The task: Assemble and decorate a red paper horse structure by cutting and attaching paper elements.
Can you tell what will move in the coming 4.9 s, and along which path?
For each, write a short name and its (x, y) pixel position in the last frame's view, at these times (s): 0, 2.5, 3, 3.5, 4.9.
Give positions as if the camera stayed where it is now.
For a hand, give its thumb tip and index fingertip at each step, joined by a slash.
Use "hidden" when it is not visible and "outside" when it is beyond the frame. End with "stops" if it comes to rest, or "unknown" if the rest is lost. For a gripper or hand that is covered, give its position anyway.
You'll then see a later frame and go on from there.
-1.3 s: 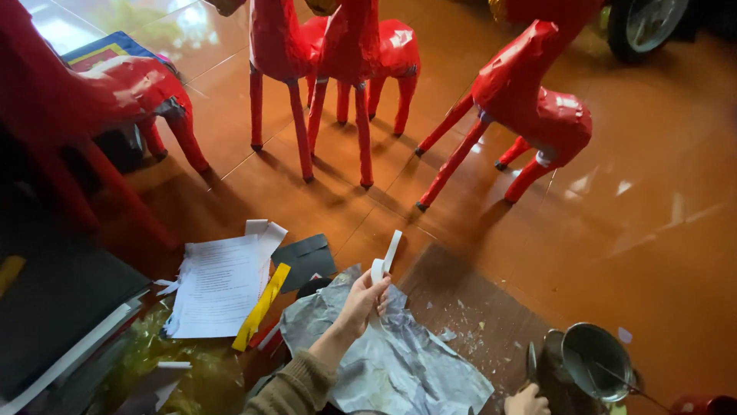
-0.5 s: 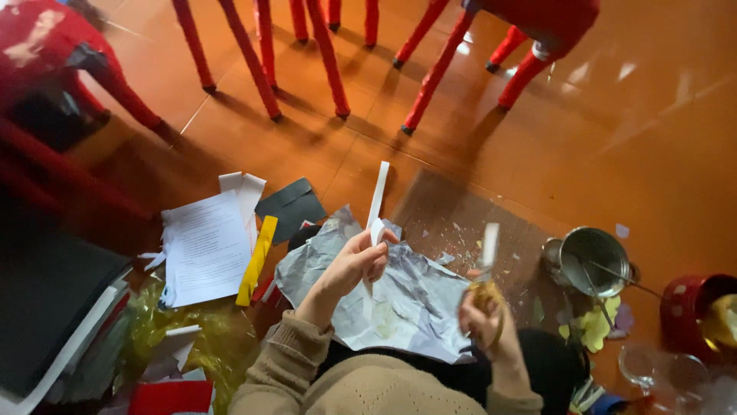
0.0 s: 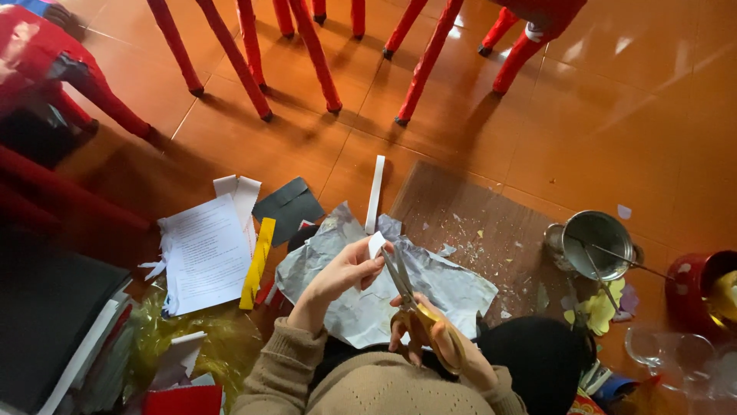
white paper strip: (375, 247) hidden hidden (419, 203) (384, 209)

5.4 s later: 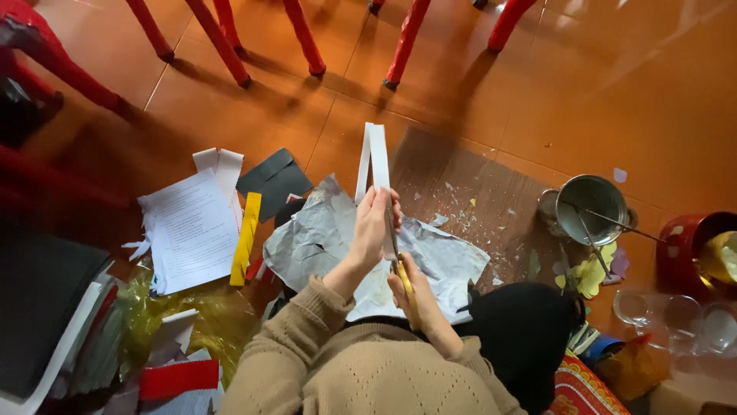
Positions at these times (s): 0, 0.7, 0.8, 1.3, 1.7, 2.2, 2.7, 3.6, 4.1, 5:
gold-handled scissors: (398, 264) (398, 274) (400, 269) (397, 264) (405, 266) (416, 259) (417, 254) (410, 260) (404, 255) (403, 251)
white paper strip: (381, 179) (371, 194) (378, 205) (384, 216) (391, 218) (404, 229) (408, 216) (394, 145) (409, 178) (400, 148)
left hand: (383, 187)/(397, 197) (368, 174)/(383, 183) (376, 183)/(391, 191) (377, 183)/(392, 193) (386, 191)/(384, 198) (406, 207)/(402, 215) (413, 237)/(403, 241) (397, 164)/(404, 170) (389, 173)/(402, 183) (393, 170)/(404, 180)
right hand: (388, 276)/(387, 263) (387, 287)/(385, 268) (389, 278)/(388, 257) (384, 273)/(388, 263) (397, 277)/(406, 282) (407, 276)/(399, 251) (404, 248)/(401, 239) (401, 276)/(394, 255) (388, 265)/(394, 245) (388, 258)/(396, 242)

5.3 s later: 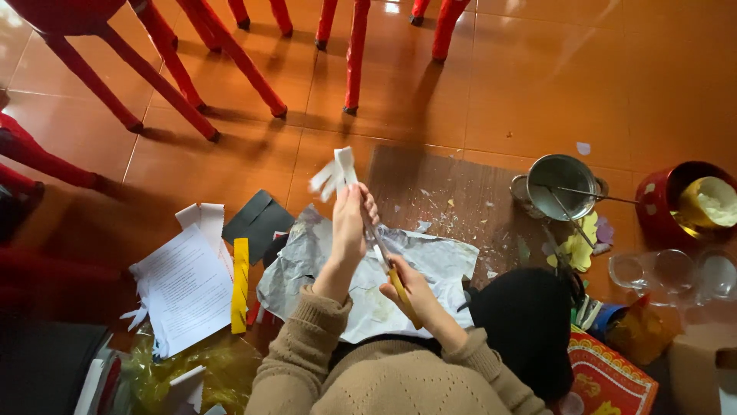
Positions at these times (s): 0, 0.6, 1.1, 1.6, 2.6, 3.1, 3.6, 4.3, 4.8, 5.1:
gold-handled scissors: (391, 271) (395, 278) (404, 278) (404, 269) (479, 265) (444, 214) (438, 235) (426, 245) (399, 245) (410, 247)
white paper strip: (347, 175) (367, 200) (382, 223) (389, 242) (341, 233) (377, 234) (258, 207) (268, 209) stops
white paper strip: (338, 183) (338, 183) (338, 183) (338, 183) (338, 183) (338, 183) (338, 183) (333, 180) (367, 177) (387, 212)
left hand: (353, 184)/(366, 190) (358, 192)/(371, 203) (379, 208)/(374, 207) (380, 211)/(378, 214) (362, 224)/(359, 223) (363, 252)/(370, 250) (290, 196)/(272, 190) (335, 167)/(333, 167) (363, 193)/(360, 183) (379, 221)/(377, 205)
right hand: (377, 285)/(383, 262) (375, 274)/(377, 264) (384, 273)/(384, 258) (388, 270)/(385, 261) (459, 261)/(466, 250) (427, 220)/(439, 204) (422, 242)/(430, 227) (414, 256)/(423, 241) (401, 254)/(381, 237) (417, 257)/(391, 245)

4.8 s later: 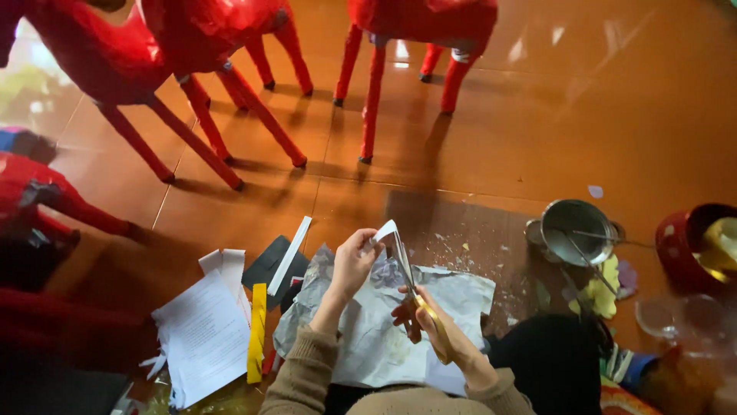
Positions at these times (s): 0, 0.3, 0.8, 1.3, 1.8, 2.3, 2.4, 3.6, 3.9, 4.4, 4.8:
gold-handled scissors: (418, 300) (429, 303) (445, 336) (459, 293) (493, 288) (420, 319) (417, 316) (411, 314) (407, 314) (406, 313) (416, 313)
white paper strip: (386, 234) (405, 266) (413, 290) (427, 317) (415, 253) (368, 206) (369, 207) (363, 248) (360, 278) (379, 324) (385, 291)
left hand: (381, 246)/(378, 236) (398, 275)/(395, 259) (414, 288)/(408, 302) (430, 315)/(414, 326) (397, 285)/(400, 294) (383, 232)/(393, 228) (385, 234)/(396, 232) (363, 231)/(374, 238) (347, 225)/(362, 232) (354, 233)/(370, 243) (373, 241)/(372, 246)
right hand: (421, 310)/(400, 290) (437, 315)/(410, 299) (472, 342)/(421, 333) (433, 310)/(441, 284) (474, 288)/(478, 268) (413, 345)/(406, 314) (407, 338)/(406, 310) (401, 322)/(400, 308) (398, 332)/(399, 311) (400, 328)/(394, 317) (405, 324)/(402, 303)

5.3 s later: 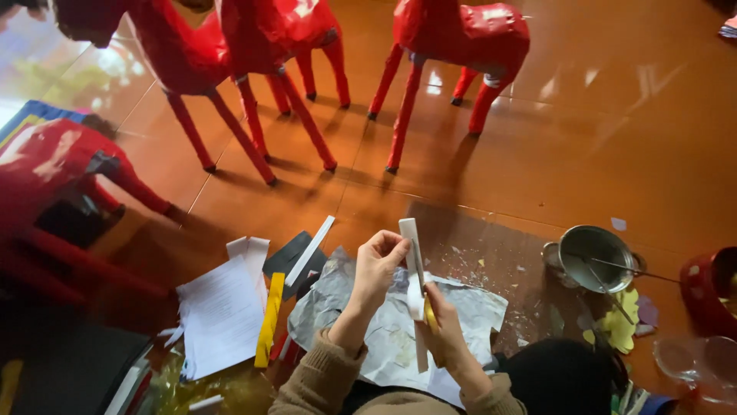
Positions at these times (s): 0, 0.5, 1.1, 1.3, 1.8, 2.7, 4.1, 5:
gold-handled scissors: (426, 300) (429, 295) (440, 272) (438, 272) (426, 288) (409, 306) stops
white paper strip: (413, 277) (423, 279) (419, 248) (416, 256) (395, 225) (380, 220) (371, 217) (389, 236)
left hand: (409, 241)/(405, 247) (421, 243)/(415, 250) (411, 280)/(415, 289) (411, 277)/(416, 290) (387, 235)/(395, 243) (377, 225)/(391, 234) (366, 216)/(377, 230) (386, 229)/(399, 238)
right hand: (410, 304)/(411, 295) (422, 295)/(417, 297) (421, 278)/(425, 262) (421, 276)/(424, 261) (423, 296)/(407, 277) (396, 324)/(398, 296) (391, 325)/(399, 306) (393, 307)/(408, 314)

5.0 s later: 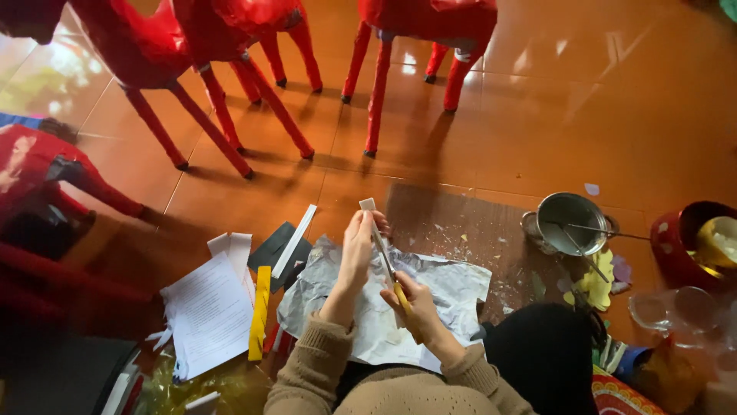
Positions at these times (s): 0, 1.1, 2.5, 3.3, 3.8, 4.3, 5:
gold-handled scissors: (396, 286) (407, 284) (474, 265) (457, 275) (547, 309) (608, 364) (616, 348)
white paper strip: (371, 219) (400, 243) (426, 284) (309, 231) stops
left hand: (368, 213)/(382, 220) (390, 231)/(390, 235) (398, 310)/(407, 296) (301, 255)/(292, 254) (427, 298)/(430, 287) (460, 364)/(456, 361) (438, 289)/(445, 287)
right hand: (381, 289)/(397, 295) (390, 286)/(392, 276) (451, 275)/(453, 259) (441, 281)/(444, 270) (531, 308)/(554, 308) (599, 369)/(621, 364) (561, 314)/(580, 314)

